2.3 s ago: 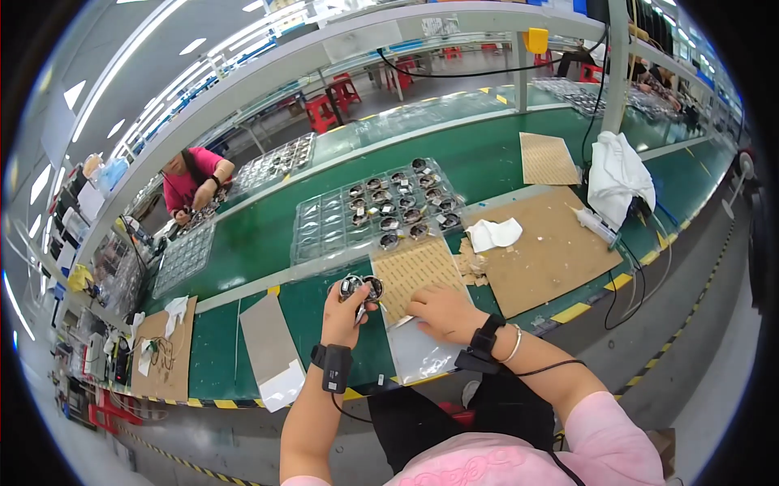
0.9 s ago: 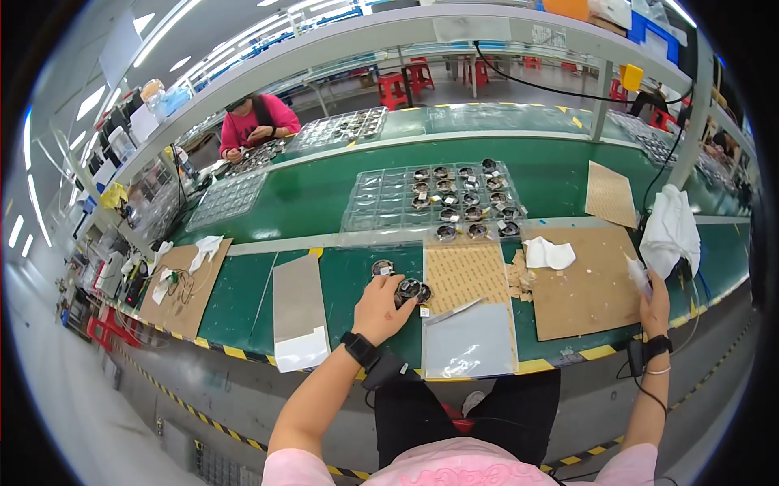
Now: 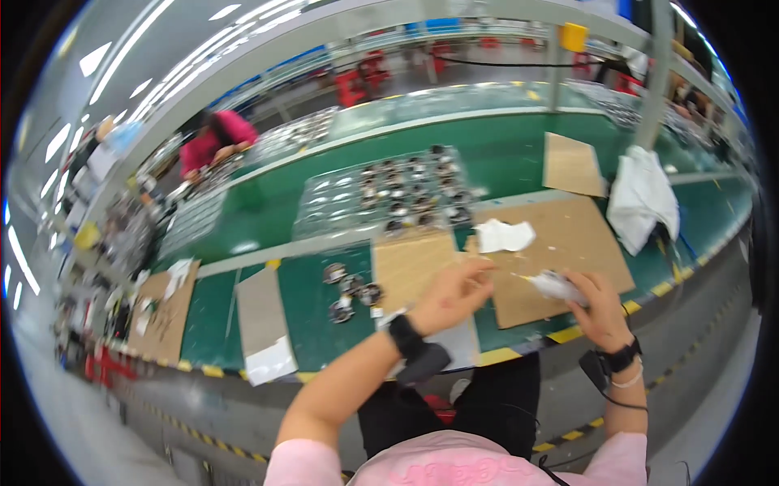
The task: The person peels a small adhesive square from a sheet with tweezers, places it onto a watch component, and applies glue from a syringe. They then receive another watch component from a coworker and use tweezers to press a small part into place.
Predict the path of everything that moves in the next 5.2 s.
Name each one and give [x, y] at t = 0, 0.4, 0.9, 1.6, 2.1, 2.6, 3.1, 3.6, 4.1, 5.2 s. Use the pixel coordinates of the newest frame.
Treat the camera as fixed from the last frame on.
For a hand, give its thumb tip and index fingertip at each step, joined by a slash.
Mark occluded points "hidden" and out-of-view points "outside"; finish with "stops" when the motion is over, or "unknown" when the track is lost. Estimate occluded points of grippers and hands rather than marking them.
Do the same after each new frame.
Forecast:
glue syringe with green cap: [557, 287] [545, 294] [543, 303] [532, 294] [528, 282] [545, 283] [564, 251] [549, 243] [535, 235] [484, 244]
gold round watch case: [371, 294] [371, 294] [371, 294] [371, 294] [371, 294] [371, 294] [371, 294] [367, 298] [363, 300] [445, 314]
left hand: [489, 287]/[492, 267] [496, 289]/[497, 281] [504, 292]/[503, 292] [410, 276]/[407, 269] [489, 291]/[485, 277] [519, 270]/[531, 282] [435, 327]/[433, 310] [378, 305]/[361, 286] [369, 313]/[359, 289] [446, 331]/[459, 300]
right hand: [575, 304]/[570, 273] [565, 310]/[560, 277] [560, 316]/[555, 284] [549, 312]/[543, 281] [544, 300]/[545, 262] [534, 326]/[535, 298] [570, 241]/[557, 228] unknown

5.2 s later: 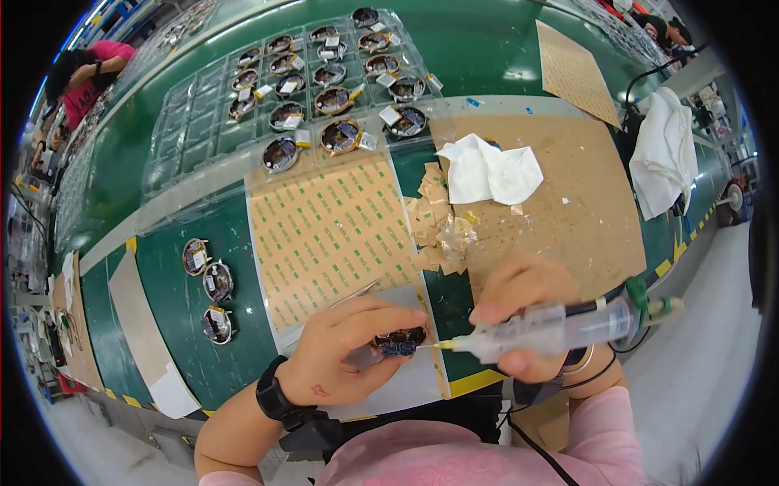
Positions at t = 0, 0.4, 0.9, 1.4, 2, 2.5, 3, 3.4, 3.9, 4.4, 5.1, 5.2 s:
glue syringe with green cap: [554, 330] [519, 351] [518, 354] [518, 355] [530, 345] [540, 337] [558, 260] [561, 256] [559, 256] [558, 261] [554, 339] [529, 352]
gold round watch case: [399, 340] [403, 348] [406, 348] [406, 348] [406, 348] [405, 337] [394, 340] [235, 320] [188, 301] [179, 305] stops
silver round watch case: [218, 282] [218, 282] [218, 282] [218, 282] [218, 282] [218, 282] [218, 282] [218, 282] [218, 282] [239, 290] [407, 338] [407, 341]
left hand: [400, 354]/[425, 316] [402, 358]/[433, 322] [401, 359]/[432, 321] [396, 362]/[429, 322] [394, 361]/[427, 321] [404, 357]/[429, 307] [400, 366]/[405, 299] [266, 337]/[238, 278] [218, 299]/[188, 280] [261, 307]/[230, 275] [404, 373]/[405, 308] [404, 371]/[410, 310]
right hand: [508, 359]/[494, 302] [447, 382]/[447, 332] [445, 385]/[442, 336] [443, 373]/[445, 338] unknown

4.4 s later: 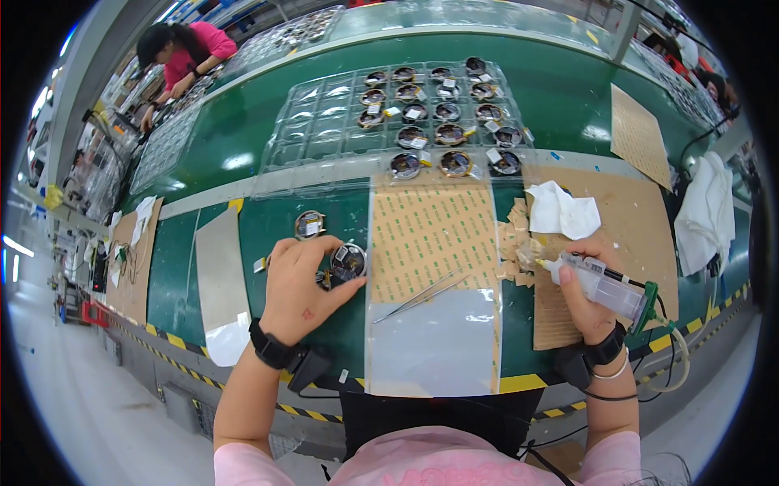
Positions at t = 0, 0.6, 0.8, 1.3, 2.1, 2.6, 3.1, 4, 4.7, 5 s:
glue syringe with green cap: [601, 286] [592, 333] [572, 342] [564, 341] [564, 344] [564, 344] [601, 278] [608, 278] stops
silver round watch case: [347, 261] [478, 327] [478, 329] [480, 329] [480, 330] [480, 329] [468, 336] [256, 262] [257, 261] [270, 267]
left hand: [356, 283]/[339, 249] [466, 360]/[479, 306] [467, 358]/[484, 307] [469, 360]/[489, 311] [469, 360]/[488, 311] [470, 358]/[489, 309] [461, 367]/[469, 308] [263, 276]/[253, 249] [266, 276]/[256, 246] [276, 286]/[266, 253]
right hand: [558, 267]/[570, 253] [552, 341]/[556, 305] [519, 364]/[529, 321] [510, 356]/[517, 321] [508, 364]/[517, 322] [508, 359]/[518, 321] [564, 262]/[572, 249] [569, 259]/[578, 243] [579, 268]/[589, 250] [576, 266]/[586, 250]

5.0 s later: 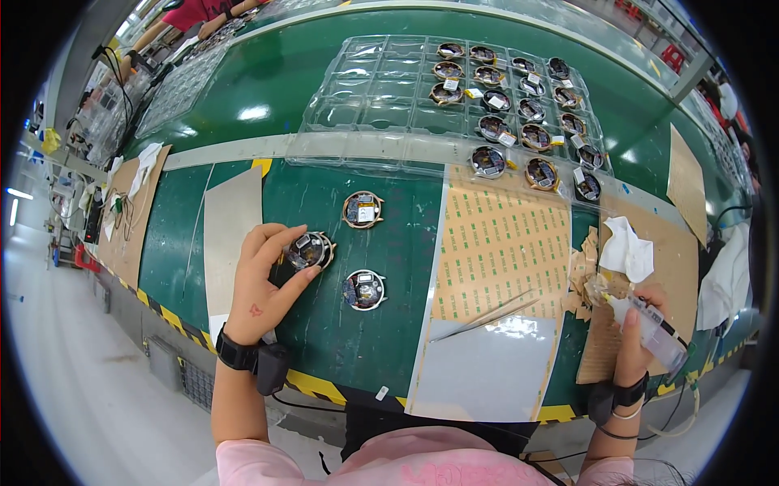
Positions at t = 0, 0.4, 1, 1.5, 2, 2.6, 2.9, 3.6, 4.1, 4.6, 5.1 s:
glue syringe with green cap: [654, 330] [648, 329] [655, 356] [622, 386] [615, 389] [614, 384] [614, 384] [649, 312] [649, 316] [651, 321] [651, 323]
gold round watch case: [316, 254] [316, 254] [316, 254] [316, 254] [316, 254] [316, 254] [316, 254] [316, 254] [316, 254] [321, 261] [271, 219]
silver round watch case: [306, 250] [308, 250] [308, 250] [308, 250] [308, 250] [308, 250] [308, 250] [308, 250] [308, 250] [319, 258] [268, 216]
silver round watch case: [364, 289] [364, 291] [525, 340] [527, 358] [527, 363] [537, 360] [539, 358] [467, 317] [306, 251] [319, 255] [265, 214]
left hand: [310, 274]/[303, 232] [363, 311]/[361, 265] [525, 372]/[541, 320] [527, 388]/[546, 333] [531, 388]/[548, 337] [536, 387]/[557, 338] [539, 384]/[560, 336] [476, 346]/[478, 294] [324, 270]/[306, 232] [327, 278]/[322, 230] [282, 243]/[273, 194]
right hand: [630, 310]/[639, 294] [622, 307]/[632, 292] [646, 365]/[645, 321] [573, 396]/[593, 361] [563, 402]/[584, 363] [565, 393]/[587, 360] [565, 392]/[589, 358] [617, 289]/[628, 277] [618, 290]/[629, 277] [621, 301]/[634, 285] [624, 304]/[635, 291]

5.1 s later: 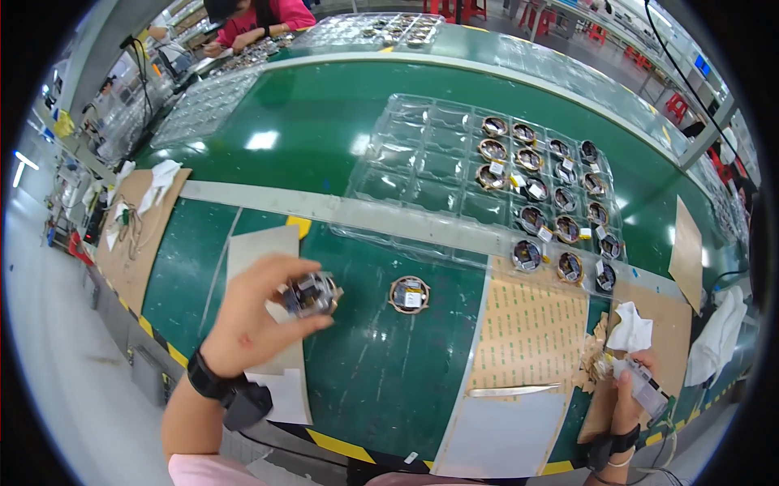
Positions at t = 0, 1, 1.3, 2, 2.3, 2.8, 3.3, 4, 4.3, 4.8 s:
glue syringe with green cap: [643, 388] [643, 389] [645, 402] [647, 384] [616, 438] [609, 433] [646, 388] [643, 393] [641, 391] [647, 383]
gold round watch case: [314, 299] [289, 94] stops
silver round watch case: [312, 295] [289, 92] stops
silver round watch case: [308, 293] [290, 90] stops
left hand: [321, 320]/[314, 269] [295, 98]/[279, 84] [304, 95]/[286, 80] [265, 92]/[261, 67] [488, 421]/[532, 401] [574, 414]/[587, 400] [475, 395]/[467, 391] [524, 336]/[532, 326] [520, 328]/[520, 323] [548, 332]/[544, 327]
right hand: [621, 373]/[631, 360] [628, 378]/[634, 366] [631, 387]/[638, 374] [634, 362]/[638, 353] [611, 417]/[625, 406] [598, 416]/[621, 402] [623, 380]/[633, 365] [625, 378]/[633, 364] [623, 377]/[631, 362] [630, 370]/[638, 355]

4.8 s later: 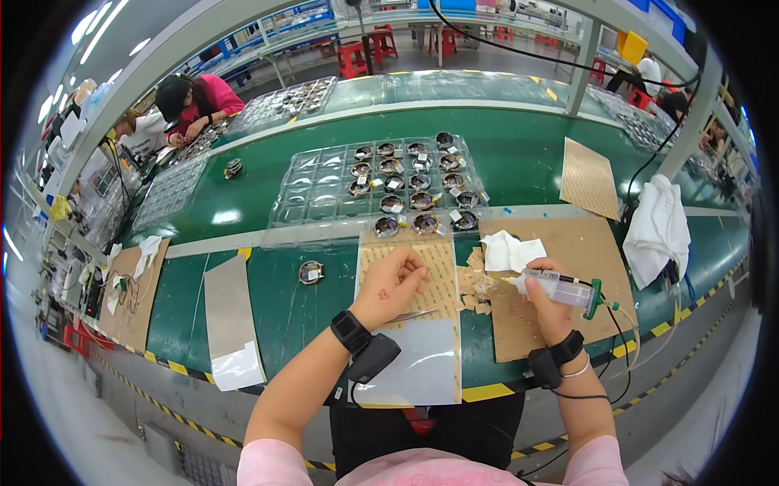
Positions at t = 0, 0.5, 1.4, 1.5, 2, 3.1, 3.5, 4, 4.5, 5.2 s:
glue syringe with green cap: [559, 289] [551, 274] [519, 313] [518, 313] [518, 313] [596, 272] stops
metal tweezers: [409, 315] [409, 315] [409, 315] [409, 315] [409, 315] [409, 315] [398, 315] [393, 302] [373, 330] [377, 330]
right hand: [526, 281]/[531, 268] [511, 265]/[515, 254] [480, 344]/[495, 305] [479, 343]/[494, 304] [476, 341]/[490, 301] [508, 307]/[509, 298] [412, 321]/[409, 310] [385, 313]/[380, 300] [379, 328]/[372, 318] [381, 328]/[376, 320]

